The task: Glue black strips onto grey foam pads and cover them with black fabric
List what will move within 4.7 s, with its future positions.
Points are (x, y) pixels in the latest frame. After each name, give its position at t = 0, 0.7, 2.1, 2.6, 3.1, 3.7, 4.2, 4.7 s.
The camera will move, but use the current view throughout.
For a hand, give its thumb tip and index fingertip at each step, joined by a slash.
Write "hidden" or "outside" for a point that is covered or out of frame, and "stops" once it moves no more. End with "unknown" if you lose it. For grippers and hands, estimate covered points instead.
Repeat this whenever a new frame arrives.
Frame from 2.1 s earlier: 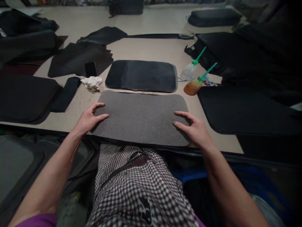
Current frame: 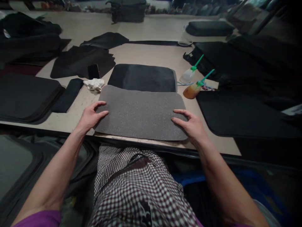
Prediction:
grey foam pad: (142, 114) (140, 115) (143, 117) (142, 117) (143, 122) stops
left hand: (108, 112)/(106, 104) (107, 112)/(105, 105) (108, 115)/(107, 107) (119, 112)/(116, 101) (130, 118)/(129, 106) (126, 119)/(127, 109) (128, 119)/(128, 108) (129, 119)/(128, 108)
right hand: (173, 119)/(174, 112) (171, 120)/(172, 113) (167, 122)/(169, 116) (170, 125)/(162, 119) (174, 128)/(165, 123) (130, 118)/(132, 109) (166, 113)/(170, 104) (146, 143)/(151, 125)

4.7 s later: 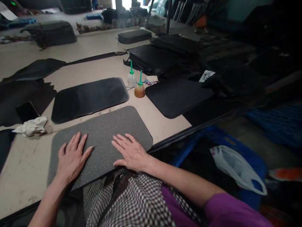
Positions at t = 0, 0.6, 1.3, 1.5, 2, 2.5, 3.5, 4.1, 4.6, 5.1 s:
right hand: (113, 166)/(113, 143) (130, 135)/(129, 118) (126, 116)/(123, 108) (121, 144)/(110, 135) (124, 132)/(112, 126) (123, 109)/(119, 107) (126, 107)/(126, 108) (126, 106)/(126, 107) (127, 106)/(127, 104) (130, 101)/(127, 100)

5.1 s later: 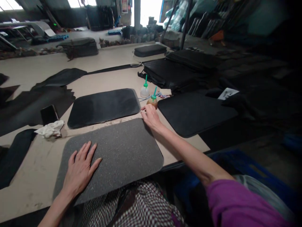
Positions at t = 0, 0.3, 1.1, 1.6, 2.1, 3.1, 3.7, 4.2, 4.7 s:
amber glue bottle with green nozzle: (152, 103) (152, 103) (152, 102) (148, 110) (109, 130) (63, 173) (72, 142) (84, 133) (107, 125)
left hand: (98, 159)/(96, 145) (98, 159)/(95, 145) (98, 159)/(96, 145) (99, 159)/(96, 145) (95, 165)/(94, 148) (107, 162)/(100, 147) (103, 166)/(98, 148) (104, 165)/(99, 148) (106, 163)/(101, 147)
right hand: (142, 114)/(140, 113) (133, 159)/(127, 144) (148, 106)/(154, 98) (152, 112)/(148, 107) (107, 123)/(104, 126) (59, 181)/(59, 163) (67, 149)/(70, 134) (78, 139)/(82, 126) (103, 130)/(105, 119)

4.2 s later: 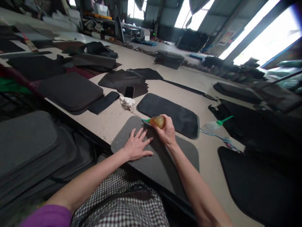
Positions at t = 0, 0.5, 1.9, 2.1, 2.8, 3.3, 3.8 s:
amber glue bottle with green nozzle: (158, 122) (177, 130) (185, 149) (149, 145) (151, 152) (203, 189) outside
left hand: (154, 154)/(153, 138) (152, 153)/(153, 139) (134, 132)/(137, 129) (124, 132)/(124, 131) (120, 138)/(119, 135) (119, 137)/(116, 135) (118, 136)/(115, 133)
right hand: (154, 123)/(160, 117) (174, 131)/(180, 125) (187, 151)/(189, 142) (148, 148)/(153, 138) (148, 157)/(153, 147) (202, 194)/(204, 178) outside/(262, 217)

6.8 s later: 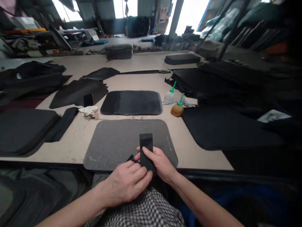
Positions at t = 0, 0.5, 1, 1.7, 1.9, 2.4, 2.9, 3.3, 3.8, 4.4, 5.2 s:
black fabric strip: (147, 154) (154, 165) (152, 143) (152, 142) (152, 142) (150, 142) (149, 142) (151, 142) stops
left hand: (146, 181)/(151, 176) (145, 142)/(142, 141) (145, 119)/(145, 120) (147, 120)/(146, 120) (147, 120)/(147, 120) (149, 124)/(147, 124) (150, 128)/(148, 124) (148, 124)/(148, 123) (148, 121)/(148, 120) (146, 117)/(147, 115) (149, 144)/(151, 137)
right hand: (144, 147)/(138, 150) (147, 154)/(141, 158) (158, 155)/(156, 150) (154, 156)/(152, 154) (154, 156)/(152, 154) (154, 158)/(154, 156) (151, 164)/(152, 165) (152, 161)/(149, 161) stops

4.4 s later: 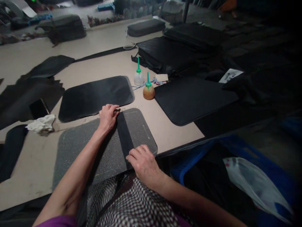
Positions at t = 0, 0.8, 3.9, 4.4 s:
black fabric strip: (125, 137) (121, 141) (111, 144) (111, 144)
black fabric strip: hidden hidden outside (94, 195)
left hand: (116, 111)/(117, 107) (123, 142)/(125, 133) outside outside/(90, 225)

